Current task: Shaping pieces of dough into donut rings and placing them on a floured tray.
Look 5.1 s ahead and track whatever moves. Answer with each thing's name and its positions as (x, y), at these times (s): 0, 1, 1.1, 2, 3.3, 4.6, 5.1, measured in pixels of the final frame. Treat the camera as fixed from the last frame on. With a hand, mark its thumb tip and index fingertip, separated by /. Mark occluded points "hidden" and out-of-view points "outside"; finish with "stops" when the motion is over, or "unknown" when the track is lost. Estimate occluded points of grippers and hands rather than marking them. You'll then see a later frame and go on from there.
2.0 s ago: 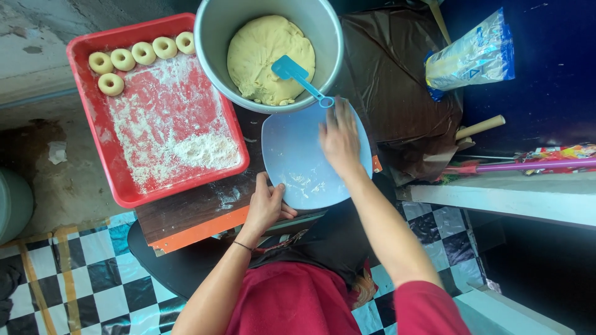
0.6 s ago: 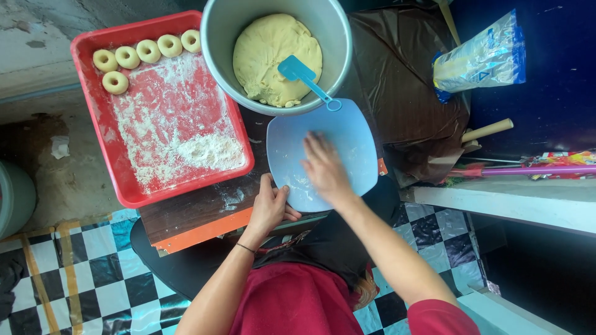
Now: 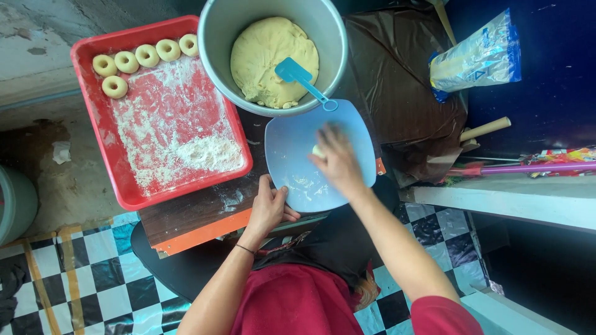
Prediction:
right hand: (308, 154)/(317, 131) (303, 162)/(297, 145) (315, 144)/(318, 127) (304, 163)/(302, 142) (315, 124)/(325, 100) (298, 167)/(291, 150) (289, 158)/(287, 137)

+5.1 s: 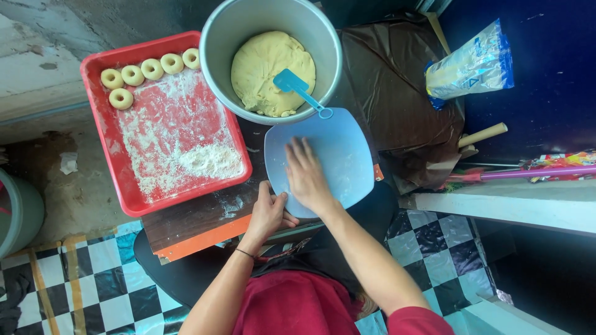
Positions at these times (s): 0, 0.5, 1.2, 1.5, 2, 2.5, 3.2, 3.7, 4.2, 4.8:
small piece of pale dough: hidden hidden (319, 205) (308, 209) (295, 225) hidden hidden hidden hidden (294, 221)
left hand: (281, 194)/(276, 187) (282, 193)/(276, 185) (306, 220)/(302, 182) (296, 230)/(300, 181) (261, 205)/(309, 156) (237, 175)/(285, 145) (285, 220)/(314, 168) (263, 186)/(300, 163) (275, 184)/(319, 176) (276, 178)/(315, 173)
right hand: (287, 167)/(285, 146) (298, 169)/(291, 158) (336, 181)/(316, 187) (338, 208)/(321, 192) (281, 246)/(275, 182) (243, 285)/(237, 219) (260, 245)/(260, 176) (261, 251)/(255, 195) (244, 295)/(237, 235) (333, 218)/(327, 197)

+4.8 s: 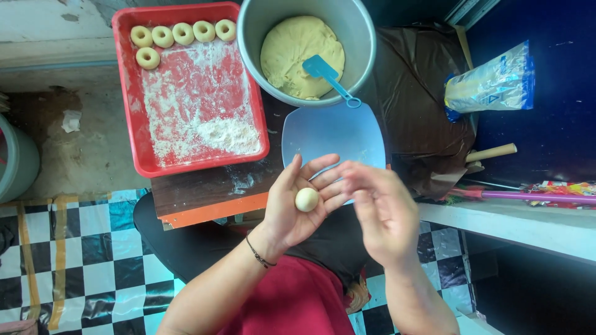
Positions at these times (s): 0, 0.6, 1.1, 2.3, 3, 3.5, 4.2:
small piece of pale dough: (306, 199) (305, 190) (304, 190) (311, 187) (200, 164) (220, 153) (304, 154)
left hand: (293, 155)/(332, 155) (288, 151)/(327, 145) (282, 147)/(327, 139) (322, 198)/(314, 182) (197, 169)/(204, 155) (215, 155)/(223, 146) (297, 154)/(308, 152)
right hand: (354, 192)/(349, 171) (331, 200)/(340, 159) (297, 215)/(303, 168) (326, 188)/(318, 176) (240, 134)/(239, 128) (238, 122)/(241, 122) (317, 165)/(302, 153)

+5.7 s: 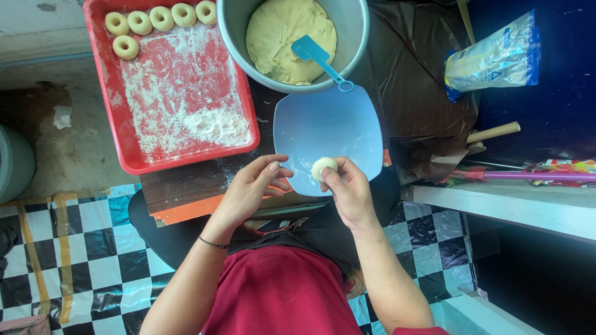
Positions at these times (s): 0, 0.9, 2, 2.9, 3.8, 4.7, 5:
small piece of pale dough: (324, 169) (326, 173) (319, 174) (309, 175) (307, 182) (298, 167) (269, 160)
left hand: (276, 164)/(285, 158) (310, 166)/(313, 155) (319, 182)/(318, 166) (299, 175)/(307, 177) (291, 173)/(304, 185) (289, 158)/(311, 158) (296, 160)/(310, 161)
right hand: (323, 170)/(321, 164) (325, 175)/(324, 171) (318, 181)/(317, 173) (318, 177)/(310, 159) (311, 183)/(311, 166) (304, 197)/(293, 172) (296, 206)/(285, 173)

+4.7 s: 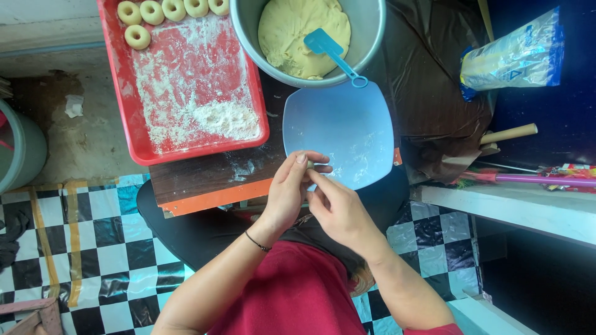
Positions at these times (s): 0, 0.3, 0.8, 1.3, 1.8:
small piece of pale dough: (308, 166) (280, 157) (234, 144) (219, 138) (299, 154)
left hand: (300, 156)/(322, 157) (307, 158)/(322, 160) (214, 128)/(235, 124) (194, 122)/(223, 108) (288, 136)/(313, 134)
right hand: (313, 196)/(303, 170) (305, 204)/(295, 170) (268, 144)/(259, 140) (239, 116)/(242, 114) (308, 162)/(301, 150)

